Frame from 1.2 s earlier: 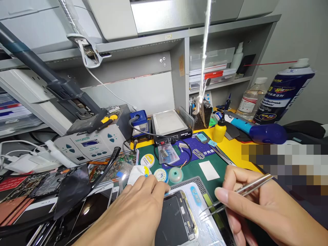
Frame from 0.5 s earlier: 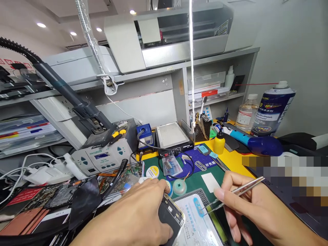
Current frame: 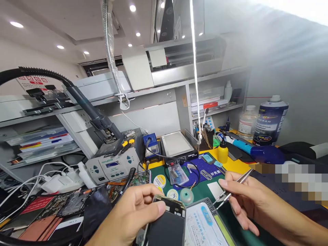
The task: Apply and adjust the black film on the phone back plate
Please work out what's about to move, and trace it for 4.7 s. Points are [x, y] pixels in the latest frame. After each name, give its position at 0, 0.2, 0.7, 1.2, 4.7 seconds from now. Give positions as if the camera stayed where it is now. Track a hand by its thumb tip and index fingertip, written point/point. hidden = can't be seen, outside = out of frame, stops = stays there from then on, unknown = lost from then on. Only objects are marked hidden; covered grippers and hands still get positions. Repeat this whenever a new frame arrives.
phone screen assembly with metal back plate: [167, 227] [165, 228] [161, 231] [162, 228] [150, 245]
metal tweezers: [233, 188] [232, 180] [207, 177] [211, 184] [221, 181]
right hand: [214, 180]/[233, 197] [212, 175]/[210, 186] [193, 181]/[197, 193] [194, 187]/[198, 195] [201, 186]/[207, 207]

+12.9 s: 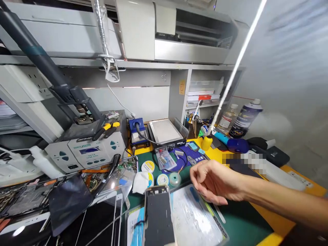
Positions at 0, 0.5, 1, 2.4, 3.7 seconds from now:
phone screen assembly with metal back plate: [159, 220] [159, 220] [162, 239] outside outside
right hand: [189, 182]/[185, 186] [179, 186]/[174, 183] [158, 193]/[152, 187] [162, 214]/[167, 213] [175, 224]/[171, 227]

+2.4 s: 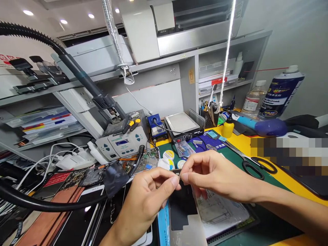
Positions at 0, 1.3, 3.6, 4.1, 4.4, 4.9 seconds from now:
left hand: [181, 176]/[178, 189] [186, 188]/[183, 194] outside unknown
right hand: [179, 183]/[184, 184] [191, 192]/[188, 194] [183, 160]/[183, 159] outside outside [186, 194]/[188, 190]

